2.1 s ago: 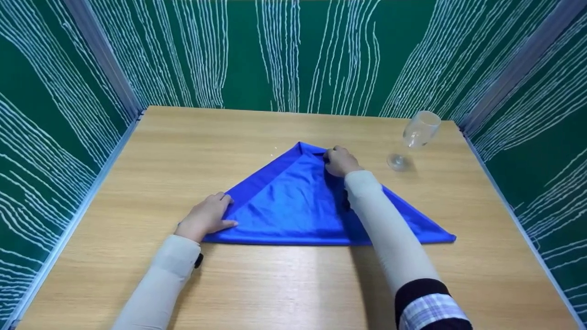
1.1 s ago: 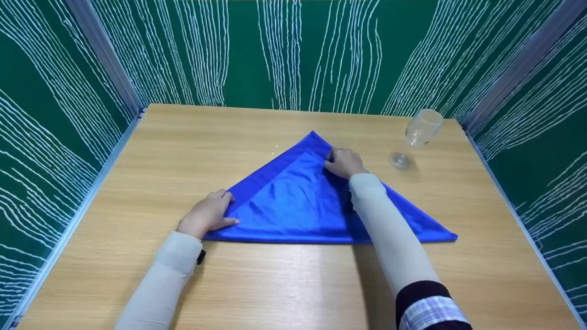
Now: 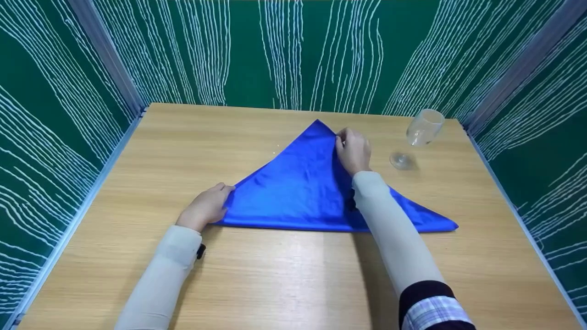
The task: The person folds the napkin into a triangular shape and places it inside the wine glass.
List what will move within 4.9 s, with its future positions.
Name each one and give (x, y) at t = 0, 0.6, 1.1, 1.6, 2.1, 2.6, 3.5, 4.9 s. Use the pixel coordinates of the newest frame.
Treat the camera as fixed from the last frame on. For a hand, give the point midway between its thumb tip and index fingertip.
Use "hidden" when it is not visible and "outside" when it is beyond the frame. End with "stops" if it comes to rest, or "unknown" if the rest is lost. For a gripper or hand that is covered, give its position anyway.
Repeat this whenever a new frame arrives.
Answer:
blue satin napkin: (312, 186) (311, 186) (312, 188) (311, 184) (311, 186) (311, 187) (312, 185) (311, 167)
left hand: (243, 195) (240, 191) (239, 189) (239, 190) (238, 191) (254, 198) (329, 223) (322, 192)
right hand: (350, 134) (351, 137) (356, 154) (359, 144) (361, 156) (360, 165) (363, 169) (364, 157)

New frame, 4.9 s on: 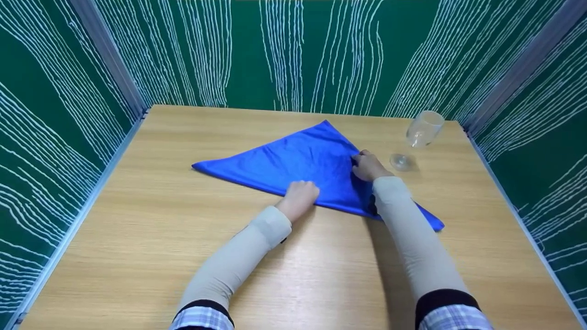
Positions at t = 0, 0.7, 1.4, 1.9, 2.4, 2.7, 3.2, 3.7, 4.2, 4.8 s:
blue satin napkin: (312, 168) (315, 161) (322, 160) (322, 160) (322, 160) (324, 162) (323, 166) (317, 172) (310, 177) (305, 180)
left hand: (322, 193) (310, 179) (304, 177) (306, 181) (344, 212) (342, 212) (333, 210) (327, 201) (312, 200) (307, 201)
right hand: (364, 159) (365, 158) (367, 165) (367, 166) (368, 166) (370, 168) (373, 176) (370, 188) (364, 200) (356, 202)

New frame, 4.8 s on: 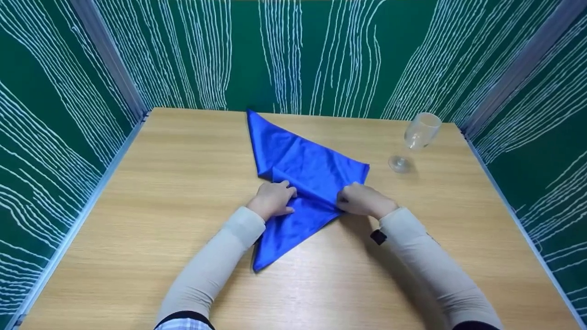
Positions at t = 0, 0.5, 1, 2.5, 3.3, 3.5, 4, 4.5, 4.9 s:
blue satin napkin: (304, 182) (303, 182) (303, 182) (317, 180) (317, 179) (318, 179) (316, 178) (311, 179) (309, 179)
left hand: (306, 202) (306, 203) (305, 202) (307, 203) (298, 198) (296, 195) (289, 188) (281, 179) (281, 173)
right hand: (354, 203) (336, 176) (333, 166) (356, 164) (359, 166) (359, 168) (356, 170) (351, 178) (348, 181)

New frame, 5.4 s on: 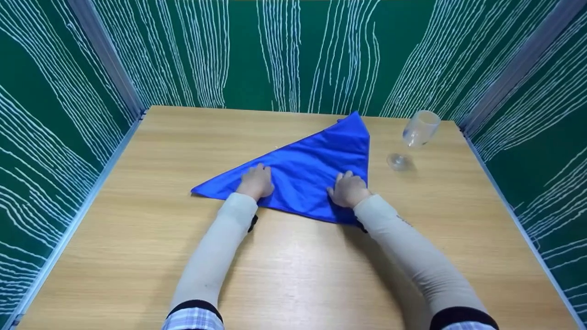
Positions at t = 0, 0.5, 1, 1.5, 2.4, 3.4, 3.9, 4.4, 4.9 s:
left hand: (281, 174) (295, 178) (292, 177) (287, 175) (285, 175) (282, 174) (285, 178) (294, 193) (291, 193)
right hand: (347, 181) (347, 181) (344, 186) (340, 193) (354, 179) (359, 188) stops

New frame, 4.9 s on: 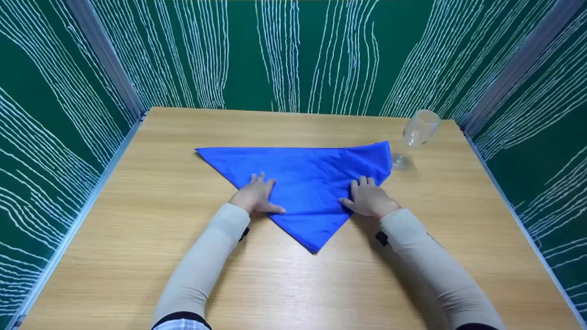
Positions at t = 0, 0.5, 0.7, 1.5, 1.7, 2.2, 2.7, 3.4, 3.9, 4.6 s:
right hand: (359, 191) (354, 190) (361, 183) (391, 172) (388, 170) (397, 157) (406, 148) (389, 167) (384, 172) (382, 177)

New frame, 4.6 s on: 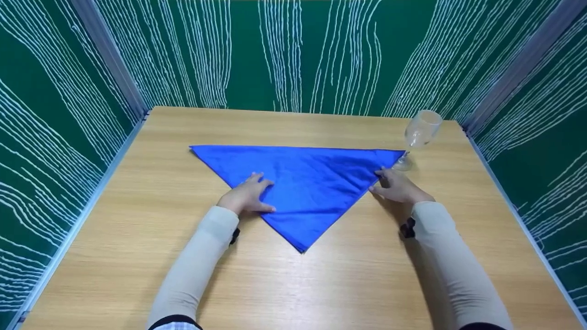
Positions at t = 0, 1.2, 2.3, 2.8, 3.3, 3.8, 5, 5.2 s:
left hand: (286, 194) (300, 239) (305, 236) stops
right hand: (383, 177) (382, 180) (335, 219) (321, 239) (318, 239) (318, 237) stops

